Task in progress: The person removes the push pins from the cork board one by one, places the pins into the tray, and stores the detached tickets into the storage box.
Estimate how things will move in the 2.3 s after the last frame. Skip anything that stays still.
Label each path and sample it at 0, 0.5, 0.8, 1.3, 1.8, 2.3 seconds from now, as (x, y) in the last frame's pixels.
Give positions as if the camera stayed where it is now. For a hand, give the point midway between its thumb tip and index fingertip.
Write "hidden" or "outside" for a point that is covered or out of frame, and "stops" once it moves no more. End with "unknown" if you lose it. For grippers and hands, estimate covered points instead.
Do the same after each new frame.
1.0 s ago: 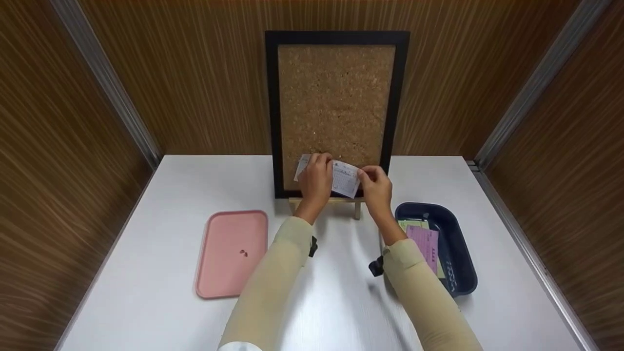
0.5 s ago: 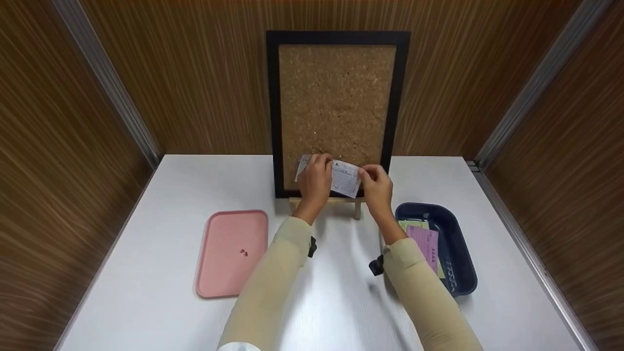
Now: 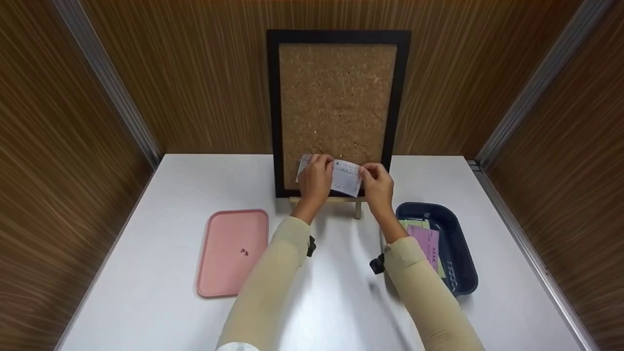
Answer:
white paper ticket: (331, 175) (333, 176) (340, 178) (385, 188) (431, 219) (436, 232)
small push pin: hidden hidden (320, 179) (277, 208) (253, 231) (245, 245)
left hand: (338, 159) (337, 167) (326, 178) (285, 204) (261, 227) (252, 239)
right hand: (367, 166) (370, 166) (379, 169) (428, 191) (472, 228) (474, 242)

